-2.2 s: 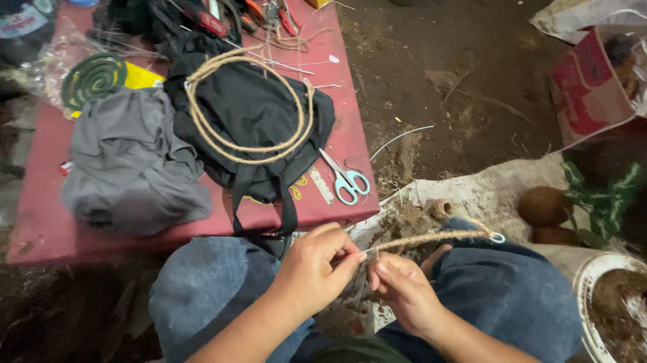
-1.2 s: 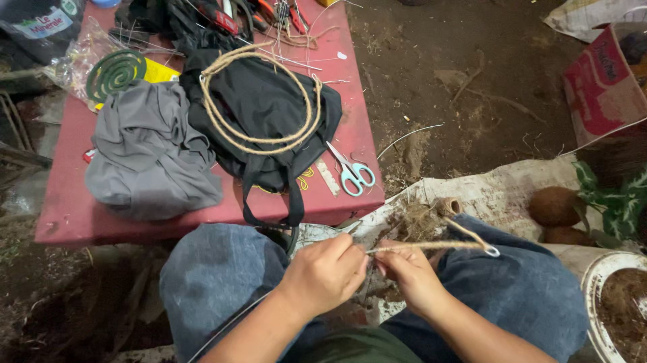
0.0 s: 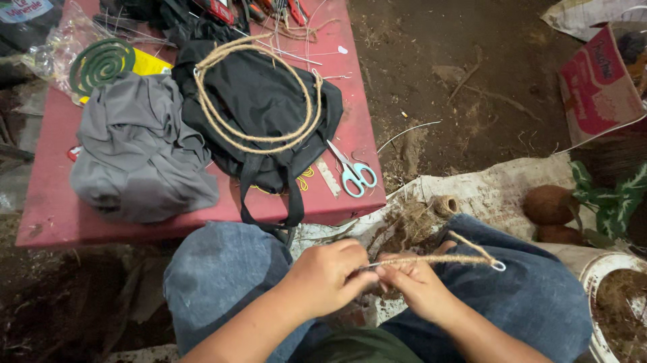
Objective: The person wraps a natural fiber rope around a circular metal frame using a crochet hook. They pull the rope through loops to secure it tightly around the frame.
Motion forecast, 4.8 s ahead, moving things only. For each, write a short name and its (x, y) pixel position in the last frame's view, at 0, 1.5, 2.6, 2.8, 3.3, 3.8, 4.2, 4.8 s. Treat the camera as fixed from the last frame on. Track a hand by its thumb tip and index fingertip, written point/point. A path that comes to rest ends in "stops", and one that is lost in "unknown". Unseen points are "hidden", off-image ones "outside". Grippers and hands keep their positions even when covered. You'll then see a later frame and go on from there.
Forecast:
metal wire partly wrapped in jute twine: (394, 261) (395, 259) (396, 279) (398, 280) (400, 267) (399, 257) (400, 256) (399, 241)
left hand: (374, 279)/(356, 270) (382, 277)/(368, 278) (362, 308)/(363, 295) (367, 299)/(371, 287) (380, 272)/(374, 278) (376, 268)/(363, 271) (371, 262)/(363, 273) (379, 250)/(367, 259)
right hand: (380, 270)/(382, 289) (395, 270)/(401, 292) (387, 294)/(398, 313) (383, 290)/(389, 308) (389, 274)/(394, 296) (394, 269)/(393, 289) (383, 265)/(380, 277) (389, 262)/(385, 249)

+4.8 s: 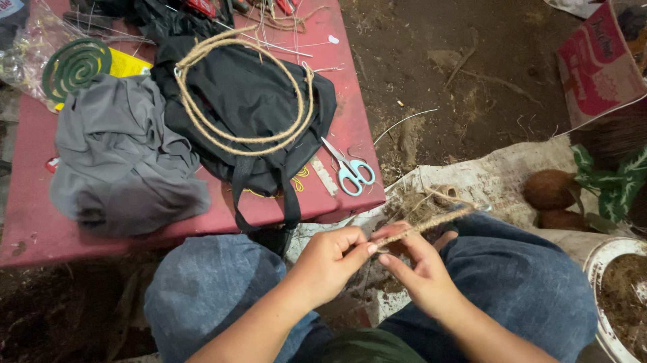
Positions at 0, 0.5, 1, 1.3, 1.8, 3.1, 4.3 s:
metal wire partly wrapped in jute twine: (392, 239) (390, 242) (392, 239) (391, 238) (392, 235) (410, 283) (384, 238)
left hand: (372, 249)/(360, 259) (369, 259)/(367, 269) (372, 255)/(366, 263) (371, 255)/(365, 262) (371, 274)/(378, 250) (386, 313)/(377, 315) (359, 254)/(361, 249)
right hand: (383, 261)/(378, 247) (379, 256)/(377, 254) (388, 247)/(386, 244) (390, 245)/(387, 245) (389, 244)/(388, 247) (404, 293)/(399, 290) (383, 246)/(382, 239)

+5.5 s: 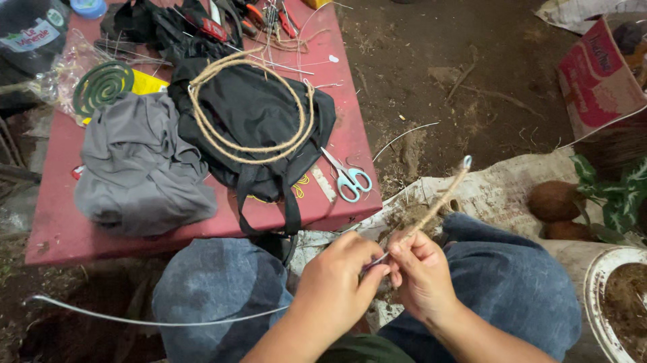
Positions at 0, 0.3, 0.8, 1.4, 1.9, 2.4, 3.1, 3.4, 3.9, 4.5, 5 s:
metal wire partly wrapped in jute twine: (394, 250) (394, 252) (394, 259) (391, 222) (410, 254) (430, 251) (415, 224) (417, 225) (420, 255) (424, 247) (418, 238)
left hand: (382, 270)/(376, 259) (369, 283)/(370, 279) (370, 270)/(361, 268) (376, 241)/(370, 244) (393, 268)/(383, 272) (408, 266)/(411, 258) (392, 240)/(389, 255) (400, 244)/(391, 250) (404, 262)/(384, 286) (397, 265)/(397, 262) (392, 247)/(390, 258)
right hand: (395, 245)/(400, 254) (396, 260)/(389, 253) (390, 264)/(385, 258) (386, 229)/(392, 237) (403, 262)/(394, 253) (437, 248)/(432, 249) (411, 230)/(407, 230) (411, 230)/(414, 233) (414, 258)/(406, 257) (422, 250)/(415, 243) (412, 244)/(401, 239)

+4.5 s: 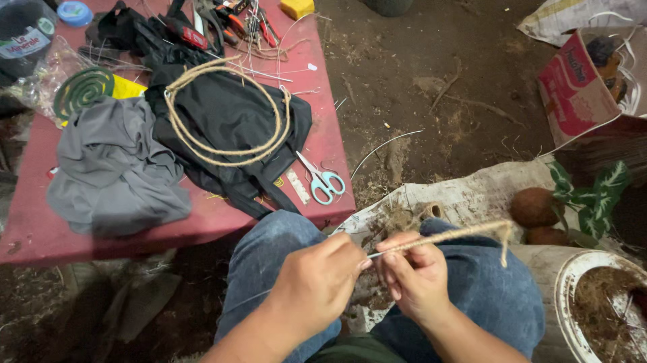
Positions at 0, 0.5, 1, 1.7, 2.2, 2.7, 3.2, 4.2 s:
metal wire partly wrapped in jute twine: (389, 250) (387, 243) (384, 235) (381, 249) (384, 249) (381, 247) (390, 249) (394, 261)
left hand: (358, 268)/(358, 264) (359, 251)/(357, 262) (367, 250)/(359, 255) (367, 263)/(352, 285) (371, 266)/(359, 280) (367, 278)/(358, 265) (362, 271)/(361, 268) (365, 271)/(358, 271)
right hand: (391, 254)/(384, 247) (383, 249)/(373, 244) (380, 243)/(379, 247) (379, 261)/(376, 256) (391, 253)/(381, 253) (388, 248)/(381, 252) (408, 251)/(392, 247) (405, 266)/(397, 255)

